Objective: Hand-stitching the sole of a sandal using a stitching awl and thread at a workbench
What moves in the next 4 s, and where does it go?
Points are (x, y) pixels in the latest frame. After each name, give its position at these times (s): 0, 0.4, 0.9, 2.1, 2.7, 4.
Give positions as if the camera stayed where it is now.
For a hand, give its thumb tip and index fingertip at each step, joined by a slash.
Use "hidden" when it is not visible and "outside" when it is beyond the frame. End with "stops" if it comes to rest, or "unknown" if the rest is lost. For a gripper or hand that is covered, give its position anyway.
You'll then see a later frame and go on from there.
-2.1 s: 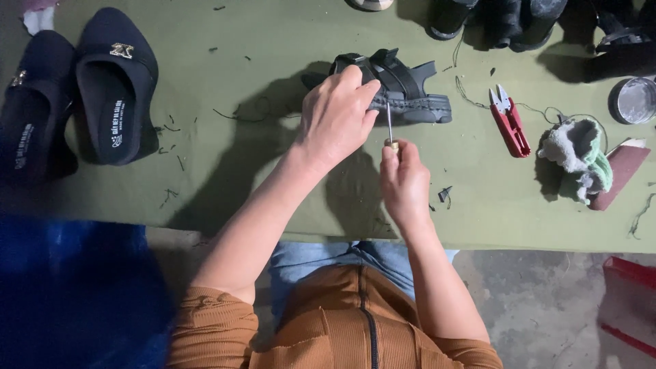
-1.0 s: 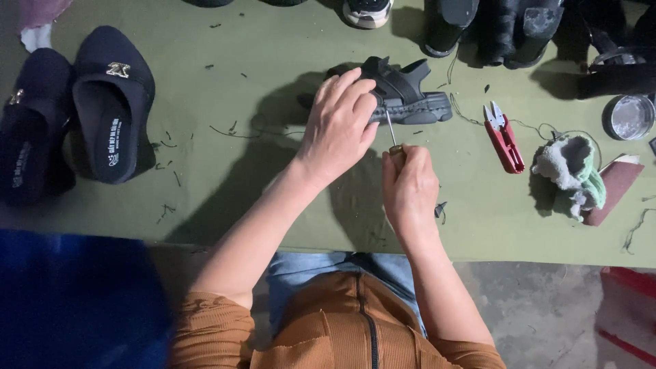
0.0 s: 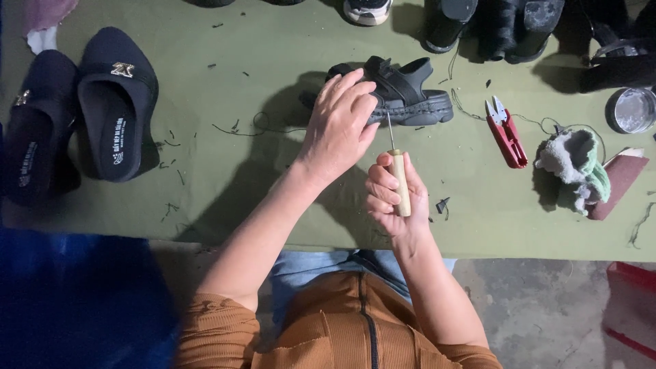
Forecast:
black strap sandal: (378, 96) (376, 97) (375, 98) (378, 95) (374, 100) (379, 81)
wooden-handled stitching awl: (397, 160) (391, 156) (395, 162) (402, 151) (402, 159) (440, 179)
left hand: (375, 122)/(371, 106) (372, 120)/(371, 109) (374, 120)/(372, 108) (370, 114)/(373, 106) (375, 121)/(375, 108) (377, 107)/(380, 90)
right hand: (406, 156)/(388, 159) (389, 161)/(393, 164) (403, 156)/(382, 165) (402, 150)/(404, 140) (400, 163)/(405, 154) (440, 185)/(440, 177)

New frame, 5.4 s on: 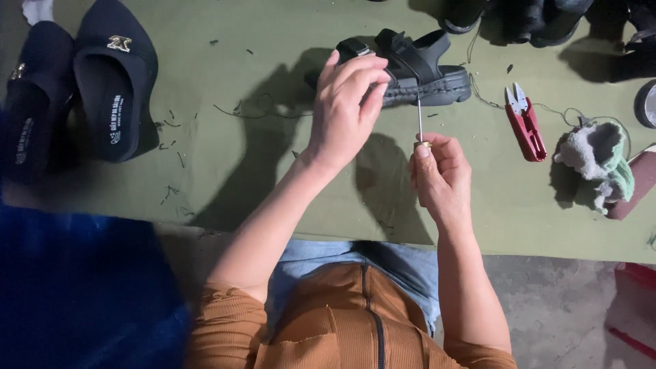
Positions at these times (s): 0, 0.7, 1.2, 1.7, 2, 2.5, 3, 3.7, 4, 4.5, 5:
black stitching thread: (262, 113) (262, 113) (266, 111) (270, 111) (278, 113) (369, 114) (395, 63) (408, 55) (409, 23) outside outside
left hand: (382, 83)/(384, 83) (376, 100)/(371, 94) (379, 102)/(375, 106) (392, 68)/(395, 77) (404, 49)/(407, 59) (426, 2)/(435, 17) (399, 67)/(390, 52) (405, 42)/(399, 55) outside/(393, 11) unknown

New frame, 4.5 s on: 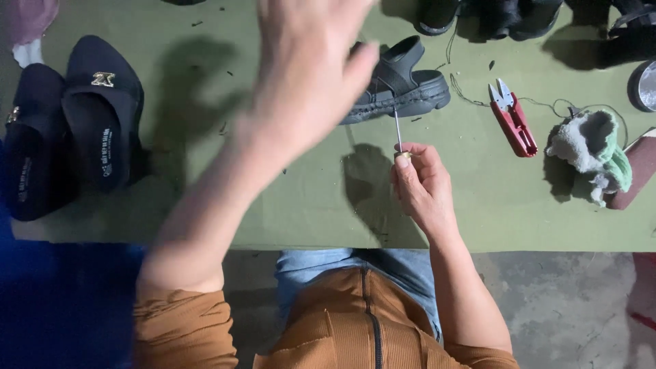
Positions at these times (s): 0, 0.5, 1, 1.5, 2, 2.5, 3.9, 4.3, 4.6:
black strap sandal: (375, 87) (369, 79) (361, 85) (360, 83) (361, 84) (367, 82) (370, 77) (367, 82) (367, 84)
wooden-handled stitching awl: (402, 156) (400, 147) (385, 154) (386, 153) (386, 152) (385, 148) (381, 134) (376, 140) (375, 143)
right hand: (401, 155)/(398, 152) (399, 148)/(396, 145) (386, 156)/(382, 151) (387, 156)/(381, 150) (386, 153)/(381, 148) (381, 152)/(387, 141) (377, 142)/(383, 125) (374, 147)/(379, 130) (371, 149)/(377, 132)

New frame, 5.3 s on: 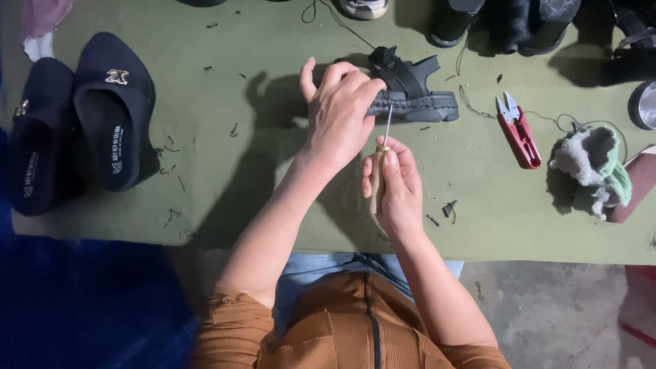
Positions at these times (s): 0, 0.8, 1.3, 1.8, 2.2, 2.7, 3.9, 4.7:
black strap sandal: (382, 93) (383, 91) (382, 88) (383, 87) (382, 88) (383, 88) (381, 98) (383, 107)
wooden-handled stitching awl: (382, 152) (379, 148) (388, 142) (388, 144) (394, 144) (395, 140) (391, 149) (392, 156)
left hand: (356, 114)/(377, 94) (361, 115)/(378, 92) (360, 113)/(378, 93) (361, 114)/(378, 94) (356, 115)/(376, 95) (370, 111)/(379, 91) (373, 109)/(390, 90) (383, 77)/(400, 71)
right hand: (389, 154)/(378, 143) (377, 150)/(375, 141) (382, 147)/(391, 133) (394, 141)/(386, 137) (394, 143)/(391, 137) (387, 144)/(397, 132) (389, 152)/(387, 144) (391, 157)/(387, 151)

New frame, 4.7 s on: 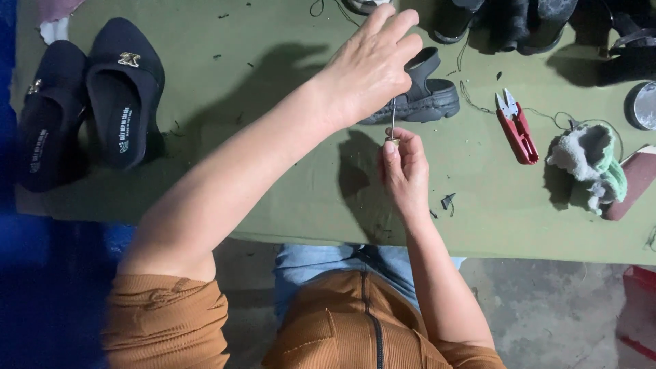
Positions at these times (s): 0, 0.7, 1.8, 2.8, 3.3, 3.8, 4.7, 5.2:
black stitching thread: (342, 12) (334, 5) (339, 7) (344, 15) (343, 16) (341, 9) (341, 12) (328, 7)
left hand: (385, 64)/(402, 57) (392, 59)/(407, 60) (394, 57)/(400, 67) (386, 61)/(387, 81) (391, 81)/(399, 92) (388, 72)/(396, 85) (375, 64)/(389, 76) (377, 43)/(386, 48)

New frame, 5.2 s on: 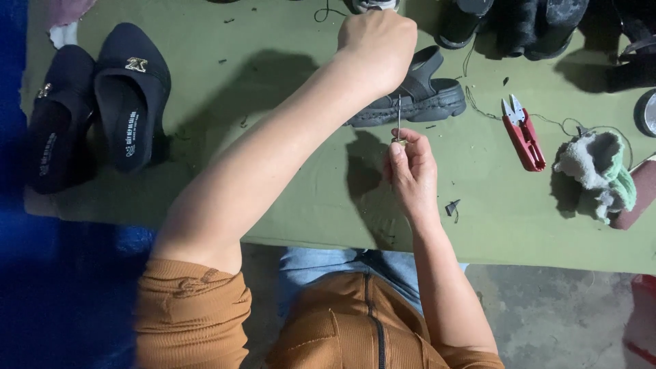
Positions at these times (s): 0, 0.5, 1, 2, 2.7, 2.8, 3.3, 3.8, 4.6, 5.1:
black stitching thread: (334, 12) (355, 28) (347, 34) (268, 122) (268, 122) (268, 122) (268, 122) (268, 122) (287, 121) (288, 121)
left hand: (384, 48)/(392, 53) (377, 97)/(380, 109) (381, 114)/(375, 122) (343, 132)/(345, 110) (380, 116)/(379, 105) (379, 116)/(378, 105) (381, 109)/(377, 108) (380, 105)/(380, 115) (388, 117)/(391, 98) (382, 107)/(387, 90)
right hand: (396, 143)/(392, 136) (400, 135)/(390, 131) (385, 152)/(394, 145) (382, 153)/(400, 146) (377, 156)/(389, 148) (379, 156)/(387, 148) (396, 150)/(385, 158) (397, 153)/(402, 149) (396, 153)/(394, 146) (408, 155)/(386, 148)

